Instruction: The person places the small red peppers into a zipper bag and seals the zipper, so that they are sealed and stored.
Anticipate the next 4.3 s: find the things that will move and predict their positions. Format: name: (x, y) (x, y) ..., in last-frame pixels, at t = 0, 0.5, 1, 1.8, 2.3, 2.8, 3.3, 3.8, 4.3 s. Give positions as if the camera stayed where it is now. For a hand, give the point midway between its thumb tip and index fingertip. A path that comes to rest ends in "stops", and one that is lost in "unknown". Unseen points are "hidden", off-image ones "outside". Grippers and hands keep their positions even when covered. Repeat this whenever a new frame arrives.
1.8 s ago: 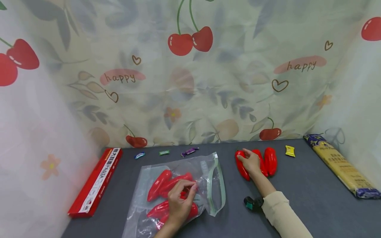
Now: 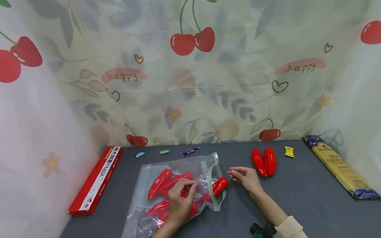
small red pepper: (215, 190) (197, 196) hidden hidden hidden hidden hidden hidden hidden
small red pepper: (259, 163) (259, 163) (259, 163) (257, 164) (252, 163) (253, 169) (243, 173) (218, 176) (215, 183)
right hand: (229, 168) (216, 181) (223, 175) (252, 147) (246, 152) (244, 154) (250, 152) (233, 160) (233, 169)

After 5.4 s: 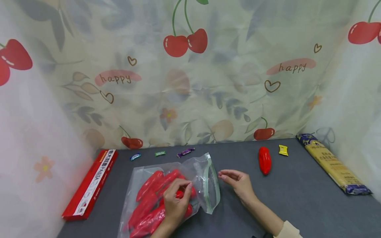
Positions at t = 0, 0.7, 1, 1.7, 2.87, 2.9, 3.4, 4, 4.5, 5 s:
clear zipper bag with red peppers: (168, 196) (168, 196) (169, 196) (168, 196) (168, 196) (168, 196) (164, 197) (165, 197) (169, 197) (192, 188)
small red pepper: (265, 161) (265, 161) (264, 160) (243, 165) (212, 186) (211, 186) hidden hidden hidden hidden
left hand: (192, 181) (191, 181) (191, 181) (192, 181) (192, 181) (192, 181) (192, 181) (192, 182) (205, 197) (195, 167)
right hand: (221, 171) (267, 146) (263, 148) (248, 148) (226, 168) (225, 169) (207, 186) (217, 177) (211, 180) (219, 156)

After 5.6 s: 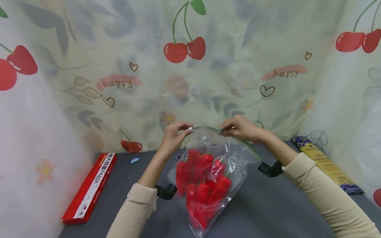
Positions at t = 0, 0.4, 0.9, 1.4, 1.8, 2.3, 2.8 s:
clear zipper bag with red peppers: (208, 174) (218, 158) (219, 154) (216, 155) (210, 154) (211, 154) (209, 149)
left hand: (193, 127) (186, 113) (185, 119) (183, 119) (172, 120) (171, 119) (157, 129)
right hand: (220, 134) (225, 114) (226, 117) (183, 121) (219, 115) (243, 113) (209, 111)

